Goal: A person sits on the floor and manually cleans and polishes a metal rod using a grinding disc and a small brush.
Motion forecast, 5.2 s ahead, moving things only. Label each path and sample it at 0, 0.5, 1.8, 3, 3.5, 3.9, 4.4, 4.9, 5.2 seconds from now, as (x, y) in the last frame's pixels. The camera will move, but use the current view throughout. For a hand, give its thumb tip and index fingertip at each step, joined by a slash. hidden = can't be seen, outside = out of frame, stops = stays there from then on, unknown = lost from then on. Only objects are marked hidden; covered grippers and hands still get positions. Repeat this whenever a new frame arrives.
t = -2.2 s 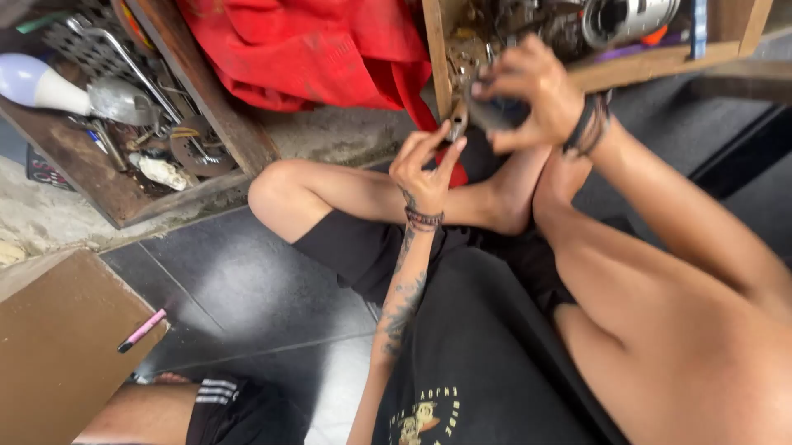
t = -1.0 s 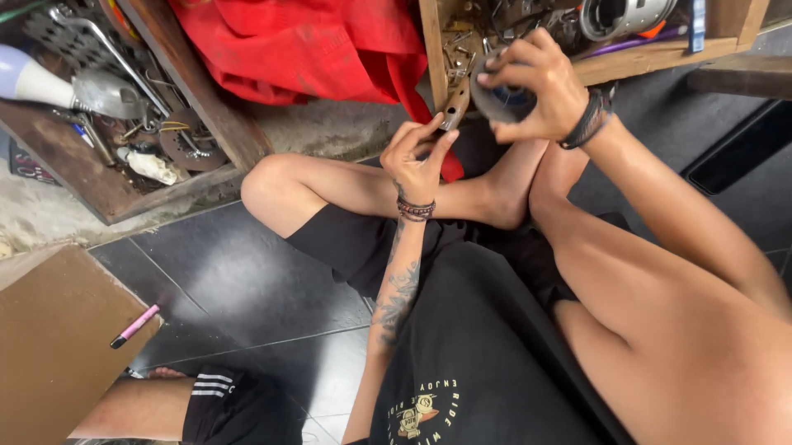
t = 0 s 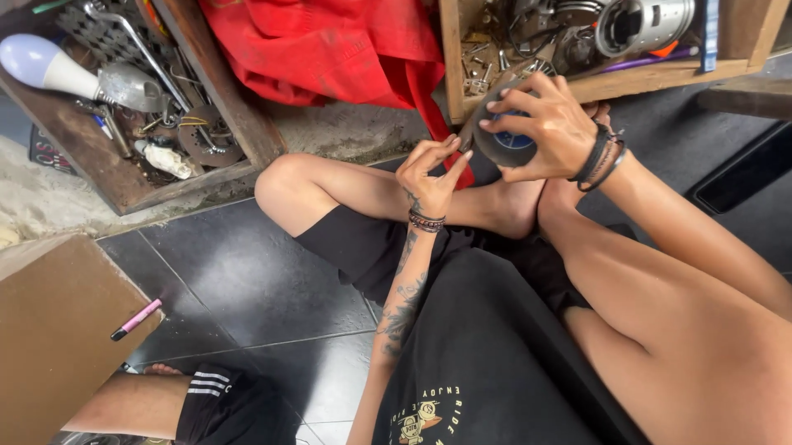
metal rod with holes: (471, 127) (467, 117) (463, 124) (461, 108) (456, 107) (455, 119) (462, 114) (455, 113) (461, 106)
grinding disc with blue label: (510, 130) (539, 93) (501, 119) (491, 119) (494, 114) (495, 106) (541, 65) stops
small blue brush: (710, 35) (710, 35) (710, 35) (710, 35) (710, 35) (710, 35) (710, 35) outside outside
left hand: (469, 154)/(459, 143) (456, 154)/(444, 138) (460, 151)/(448, 134) (461, 144)/(448, 131) (457, 136)/(445, 123) (455, 143)/(444, 131) (442, 152)/(439, 139) (434, 149)/(436, 140) (442, 150)/(444, 148)
right hand: (510, 162)/(491, 128) (516, 132)/(526, 73) (495, 147)/(483, 112) (486, 154)/(470, 122) (491, 151)/(477, 117) (491, 131)/(477, 100) (544, 113)/(547, 61) (692, 13)/(710, 1) (732, 24)/(731, 1)

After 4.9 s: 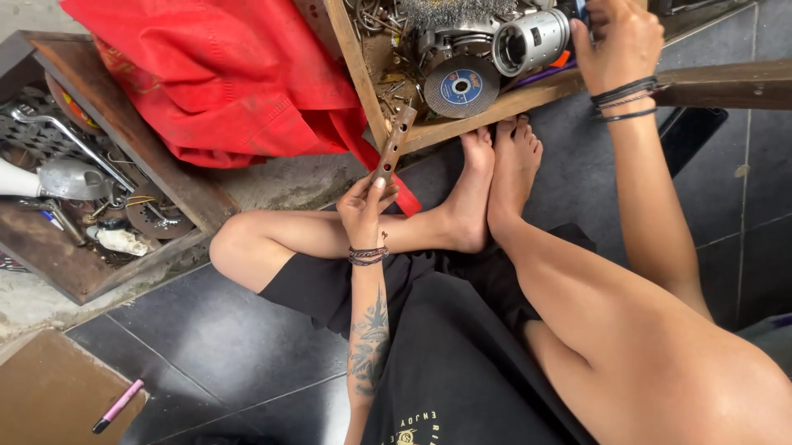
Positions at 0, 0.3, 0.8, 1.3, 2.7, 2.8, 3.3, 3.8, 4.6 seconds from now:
metal rod with holes: (392, 146) (395, 139) (393, 142) (393, 144) (413, 147) (412, 149) (395, 144) stops
small blue brush: (582, 12) (593, 28) (422, 153) (412, 166) (428, 153) (465, 90) (489, 64) (403, 147) (463, 122)
left hand: (380, 183)/(381, 173) (386, 182)/(390, 179) (372, 177)/(388, 176) (371, 180)/(382, 181) (400, 185)/(399, 179) (400, 185)/(398, 181) (390, 183)/(380, 181) (383, 180)/(383, 181) (373, 181)/(380, 188)
right hand: (579, 23)/(590, 11) (604, 33)/(596, 16) (446, 152)/(455, 158) (442, 162)/(448, 164) (465, 148)/(475, 147) (491, 85)/(511, 80) (509, 68)/(509, 72) (435, 150)/(440, 153) (497, 123)/(497, 127)

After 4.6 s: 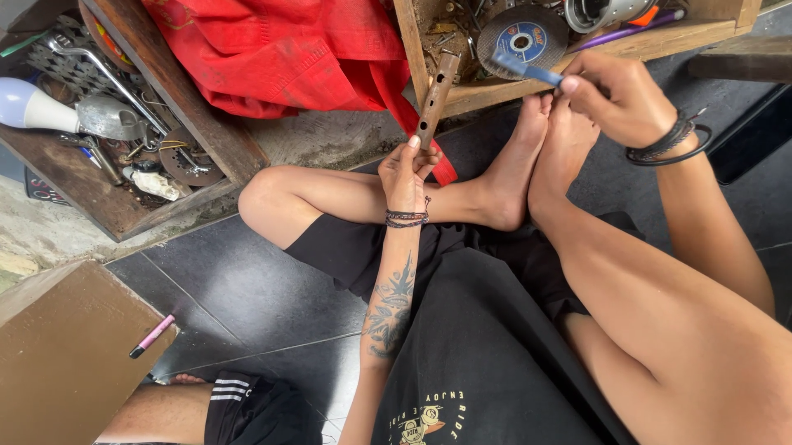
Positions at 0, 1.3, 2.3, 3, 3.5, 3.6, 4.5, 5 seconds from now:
small blue brush: (543, 77) (465, 104) (522, 30) (478, 76) (492, 89) (496, 82) (478, 100) (502, 54)
left hand: (412, 141)/(420, 149) (400, 134)/(415, 138) (440, 146)/(427, 142) (430, 138)/(428, 139) (426, 137)/(426, 140) (427, 138)/(426, 139) (428, 141)/(427, 142) (446, 143)/(430, 141)
right hand: (567, 84)/(566, 89) (489, 101)/(495, 100) (548, 35)/(554, 30) (499, 81)/(504, 79) (516, 97)/(520, 93) (523, 92)/(528, 86) (503, 100)/(507, 100) (530, 54)/(539, 50)

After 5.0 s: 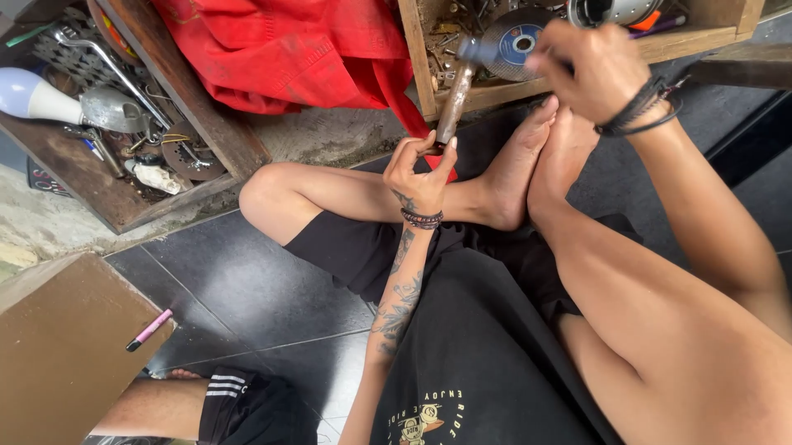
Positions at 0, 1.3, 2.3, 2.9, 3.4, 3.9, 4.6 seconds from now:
small blue brush: (507, 56) (671, 38) (726, 56) (496, 79) (465, 111) outside (714, 8)
left hand: (450, 142)/(435, 140) (449, 145)/(434, 143) (447, 146)/(434, 147) (442, 144)/(430, 143) (418, 135)/(428, 136) (416, 141)/(424, 142) (439, 142)/(431, 128)
right hand: (535, 56)/(545, 52) (697, 84)/(694, 43) (751, 87)/(744, 64) (531, 92)/(513, 73) (494, 120)/(479, 101) (615, 12)/outside (516, 58)/(571, 30)

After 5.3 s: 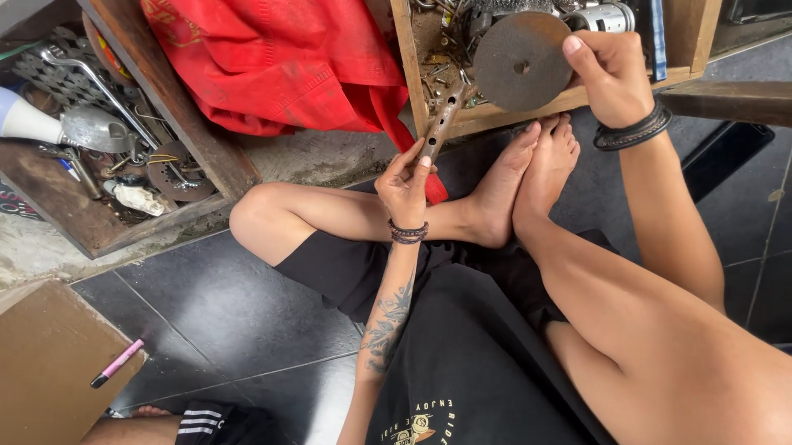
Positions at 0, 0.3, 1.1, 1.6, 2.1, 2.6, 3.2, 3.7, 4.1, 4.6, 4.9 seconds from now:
grinding disc with blue label: (522, 62) (500, 101) (466, 114) (540, 105) (515, 119) (467, 126) (476, 119) (472, 115) (475, 122) (471, 112) (466, 134)
right hand: (569, 41)/(568, 72) (530, 83)/(512, 66) (461, 145)/(451, 101) (511, 140)/(517, 82) (500, 149)/(493, 102) (458, 160)/(442, 125) (467, 155)/(449, 113) (460, 142)/(453, 102) (465, 149)/(457, 111) (455, 143)/(452, 107) (454, 153)/(448, 118)

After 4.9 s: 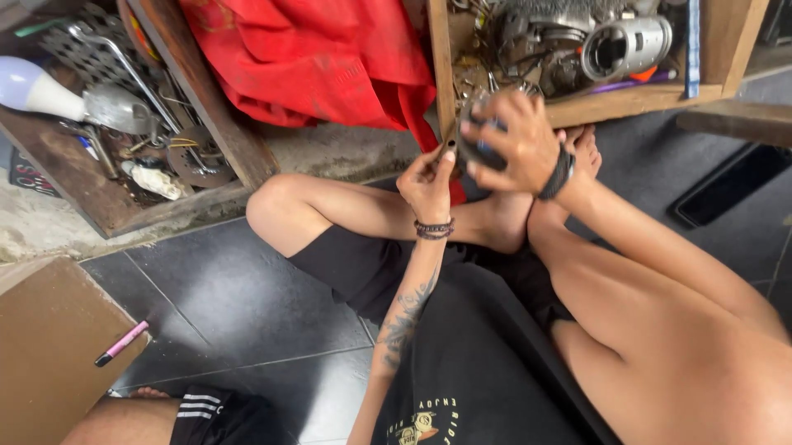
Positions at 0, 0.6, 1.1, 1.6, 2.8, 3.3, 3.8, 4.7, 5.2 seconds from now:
grinding disc with blue label: (486, 137) (488, 131) (491, 118) (488, 112) (479, 131) (487, 129) (488, 117) (493, 135) (490, 136)
left hand: (451, 151)/(445, 146) (448, 154)/(445, 148) (444, 152)/(445, 149) (429, 149)/(440, 148) (444, 149)/(446, 143) (445, 139)/(448, 135) (445, 149)/(447, 145) (432, 129)/(442, 155) (440, 119)/(445, 133)
right hand: (472, 156)/(468, 120) (477, 158)/(467, 121) (479, 144)/(470, 108) (480, 146)/(467, 108) (471, 162)/(458, 124) (477, 156)/(467, 120) (479, 138)/(472, 103) (474, 157)/(472, 122) (476, 159)/(469, 123)

